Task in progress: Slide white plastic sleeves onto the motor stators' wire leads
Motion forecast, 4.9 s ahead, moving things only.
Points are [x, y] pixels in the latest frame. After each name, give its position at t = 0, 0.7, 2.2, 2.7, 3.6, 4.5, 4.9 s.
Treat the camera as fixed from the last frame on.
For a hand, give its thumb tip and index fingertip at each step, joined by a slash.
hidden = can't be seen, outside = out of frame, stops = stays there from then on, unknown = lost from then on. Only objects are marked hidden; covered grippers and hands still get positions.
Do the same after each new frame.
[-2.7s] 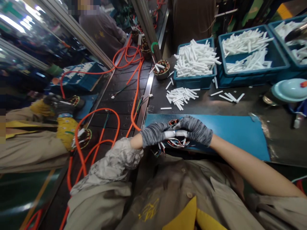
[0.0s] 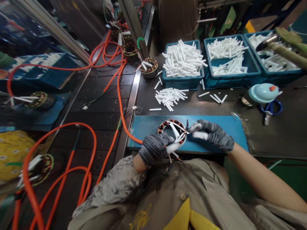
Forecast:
copper-wound stator with orange cable: [172, 134] [172, 134] [136, 149] [127, 148] [130, 146] [134, 141] [136, 138]
white plastic sleeve: [192, 130] [191, 134] [162, 123] [163, 123] [162, 123] stops
white plastic sleeve: hidden hidden hidden [174, 124] [157, 143] [161, 145] [160, 140]
left hand: [175, 146]/[177, 144] [178, 140]/[174, 135] [152, 132]/[151, 125] [150, 145]/[154, 140] [152, 151]/[154, 141] [158, 146]/[159, 142] [156, 146]/[158, 141]
right hand: [193, 135]/[189, 131] [190, 135]/[186, 131] [165, 118]/[162, 114] [176, 129]/[177, 124] [169, 146]/[160, 141] [162, 143]/[163, 147] [158, 139]/[162, 153]

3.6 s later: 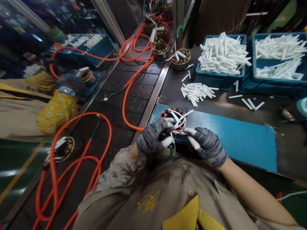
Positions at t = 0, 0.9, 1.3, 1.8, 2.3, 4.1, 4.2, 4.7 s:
copper-wound stator with orange cable: [172, 121] [173, 119] [176, 118] [166, 121] [111, 111] [76, 160] stops
copper-wound stator with orange cable: [161, 50] [161, 50] [161, 50] [161, 50] [161, 50] [161, 50] [161, 50] [154, 58]
white plastic sleeve: [187, 114] [187, 114] [187, 112] [184, 118] [124, 100] hidden hidden hidden
left hand: [172, 138]/[175, 130] [177, 136]/[179, 132] [176, 135]/[179, 131] [172, 137]/[168, 130] [127, 111]/[116, 104] [118, 121]/[116, 116] [138, 117]/[137, 110] [163, 77]/[157, 65]
right hand: [190, 137]/[181, 131] [183, 134]/[181, 138] [181, 129]/[179, 143] [212, 137]/[208, 133] [212, 140]/[207, 136] [203, 141]/[198, 138] stops

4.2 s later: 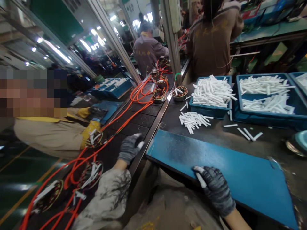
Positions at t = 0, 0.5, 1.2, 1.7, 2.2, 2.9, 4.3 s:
copper-wound stator with orange cable: [159, 95] [155, 96] [146, 112] [181, 158] [190, 164] [181, 152] [183, 153]
left hand: [141, 141]/[141, 135] [165, 107]/[160, 98] [157, 119]/[153, 115] [173, 161]/[181, 148] [171, 151]/[174, 145] [187, 152]/[192, 145] [192, 148]/[197, 134]
right hand: [200, 172]/[195, 167] [199, 171]/[194, 167] [199, 171]/[194, 166] [202, 173]/[201, 166] [193, 180]/[192, 170] [196, 164]/[193, 152] [202, 162]/[199, 156]

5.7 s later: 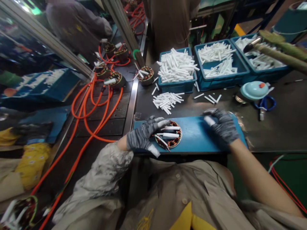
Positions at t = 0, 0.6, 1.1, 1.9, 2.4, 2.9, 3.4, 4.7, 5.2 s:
copper-wound stator with orange cable: [168, 134] [167, 127] [167, 127] [166, 128] [161, 132] [75, 169] outside stops
copper-wound stator with orange cable: [116, 80] [116, 80] [116, 80] [116, 80] [116, 80] [116, 80] [116, 80] [132, 127] [161, 134]
white plastic sleeve: [209, 100] [191, 118] [181, 136] [177, 141] [176, 143] hidden hidden hidden hidden
left hand: [164, 152]/[171, 123] [178, 137]/[173, 120] [178, 138]/[172, 120] [175, 137]/[178, 127] [171, 143]/[171, 130] [95, 165]/[85, 155] [115, 103]/[103, 93] [141, 128]/[136, 117] [156, 144]/[155, 127]
right hand: [204, 117]/[202, 113] [191, 120]/[190, 114] [185, 139]/[175, 137] [176, 143]/[176, 146] [190, 131]/[186, 137] [194, 135]/[192, 135] unknown

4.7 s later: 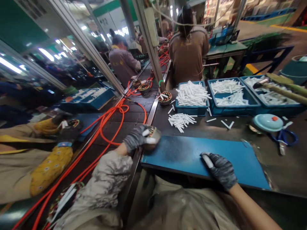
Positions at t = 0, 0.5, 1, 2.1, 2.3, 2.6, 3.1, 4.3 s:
copper-wound stator with orange cable: [151, 137] [175, 146] [178, 146] [181, 146] [181, 147] [181, 149] [181, 149] [183, 150]
left hand: [156, 140]/[153, 130] [168, 158]/[168, 142] [171, 142]/[171, 139] [178, 147]/[177, 149] [183, 151]/[176, 150] [188, 154]/[183, 148] [188, 143]/[187, 131] [192, 154]/[191, 148]
right hand: [204, 158]/[201, 156] [205, 159]/[200, 155] [193, 150]/[187, 142] [181, 149]/[181, 151] [182, 151]/[180, 148] [193, 147]/[187, 140] [198, 155]/[194, 150] [194, 149]/[193, 141]

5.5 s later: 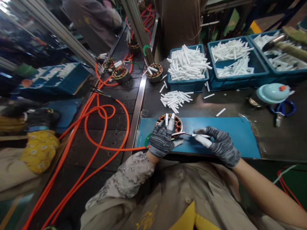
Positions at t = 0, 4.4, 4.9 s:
copper-wound stator with orange cable: [169, 127] [70, 166] [70, 166]
white plastic sleeve: [201, 135] [78, 159] [78, 159]
handful of white plastic sleeves: hidden [232, 69] [251, 54]
left hand: [182, 140]/[174, 118] [185, 129]/[185, 125] [185, 129]/[186, 125]
right hand: [196, 137]/[194, 133] [225, 71]/[236, 61] [240, 59]/[247, 43]

